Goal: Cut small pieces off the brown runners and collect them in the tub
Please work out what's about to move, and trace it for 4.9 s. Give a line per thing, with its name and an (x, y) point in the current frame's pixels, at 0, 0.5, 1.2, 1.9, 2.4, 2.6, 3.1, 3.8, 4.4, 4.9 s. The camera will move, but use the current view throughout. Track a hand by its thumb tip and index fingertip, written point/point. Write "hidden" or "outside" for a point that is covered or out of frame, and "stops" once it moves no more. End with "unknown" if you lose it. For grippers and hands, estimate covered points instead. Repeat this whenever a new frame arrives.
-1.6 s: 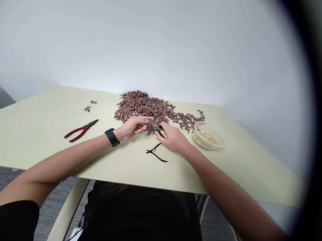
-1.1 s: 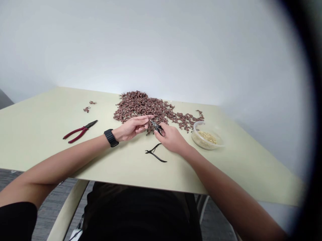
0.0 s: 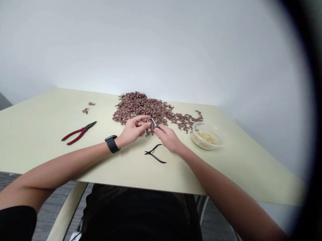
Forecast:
black-handled pliers with silver jaws: (155, 125) (156, 128) (157, 127) (156, 129) (155, 129) (154, 128) (159, 128) (162, 132) (164, 134) (164, 134)
small brown runner piece: (150, 120) (149, 121) (147, 122) (148, 123) (147, 122) (147, 122) (124, 113) (102, 105) stops
left hand: (151, 124)/(151, 118) (150, 123)/(151, 119) (150, 123)/(146, 123) (149, 126)/(147, 125) (148, 126)/(146, 126) (148, 126)/(146, 127) (111, 106)/(108, 107) (135, 124)/(133, 124) (133, 127)/(132, 126) (131, 122)/(133, 123)
right hand: (156, 129)/(158, 135) (155, 131)/(156, 133) (156, 131)/(159, 134) (154, 133)/(159, 136) (154, 132)/(159, 137) (153, 131)/(157, 138) (156, 130)/(162, 135) (159, 135)/(165, 129) (197, 122)/(196, 126) (200, 133)/(200, 134)

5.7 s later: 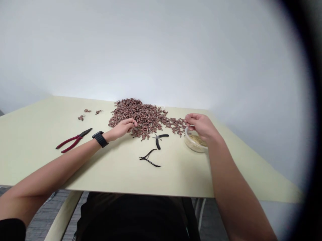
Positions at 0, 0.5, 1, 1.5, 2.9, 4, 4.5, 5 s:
small brown runner piece: (134, 125) (147, 134) (148, 137) (149, 141) (148, 135) stops
left hand: (136, 125)/(137, 127) (151, 138)/(150, 138) (145, 138)/(149, 138) (148, 142)/(150, 143) (148, 133)/(148, 132) (150, 137)/(146, 138) (150, 138)/(146, 139) (147, 140)/(145, 140)
right hand: (185, 119)/(186, 121) (149, 137)/(151, 141) (150, 138)/(149, 138) (149, 143)/(150, 144) (154, 132)/(156, 134) (150, 134)/(152, 135) (149, 134)/(151, 136) (149, 136)/(150, 138)

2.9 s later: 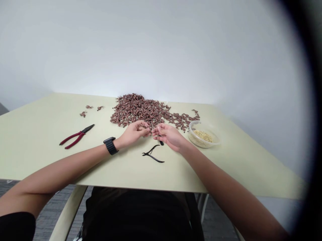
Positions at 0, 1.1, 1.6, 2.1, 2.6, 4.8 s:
left hand: (151, 129)/(150, 128) (153, 133)/(149, 134) (152, 134)/(148, 135) (149, 136)/(147, 136) (152, 131)/(152, 134) (152, 133)/(152, 132)
right hand: (156, 128)/(159, 130) (152, 130)/(154, 131) (152, 130)/(153, 132) (152, 132)/(153, 134) (153, 130)/(153, 125) (196, 129)/(198, 130)

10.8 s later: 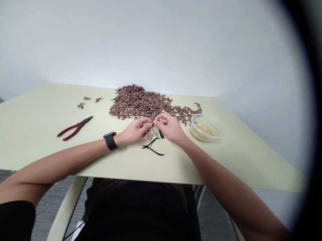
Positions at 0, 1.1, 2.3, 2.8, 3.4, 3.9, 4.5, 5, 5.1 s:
black-handled pliers with silver jaws: (161, 133) hidden (161, 128) (157, 119) (154, 119) (154, 120) stops
small brown runner piece: (152, 125) (153, 123) (148, 123) (149, 122) (150, 123) (150, 123) (146, 117) stops
left hand: (154, 124)/(155, 127) (154, 123)/(155, 126) (151, 122)/(148, 123) (152, 123)/(153, 125) (152, 124)/(145, 130) (154, 123)/(149, 130) (149, 118)/(150, 120) (150, 120)/(150, 125) (150, 119)/(149, 125)
right hand: (155, 122)/(156, 123) (156, 122)/(156, 124) (159, 131)/(166, 135) (167, 112)/(165, 121) (148, 131)/(157, 112) (153, 126)/(158, 113) (154, 127)/(157, 128) stops

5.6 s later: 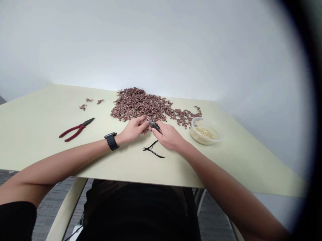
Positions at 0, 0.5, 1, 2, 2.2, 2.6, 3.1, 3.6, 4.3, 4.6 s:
left hand: (150, 121)/(150, 128) (148, 123)/(152, 118) (150, 121)/(153, 117) (147, 124)/(151, 116) (143, 123)/(151, 114) (148, 120)/(152, 121) (148, 120)/(148, 123) (149, 122)/(152, 126) (146, 120)/(151, 120) (147, 120)/(149, 123)

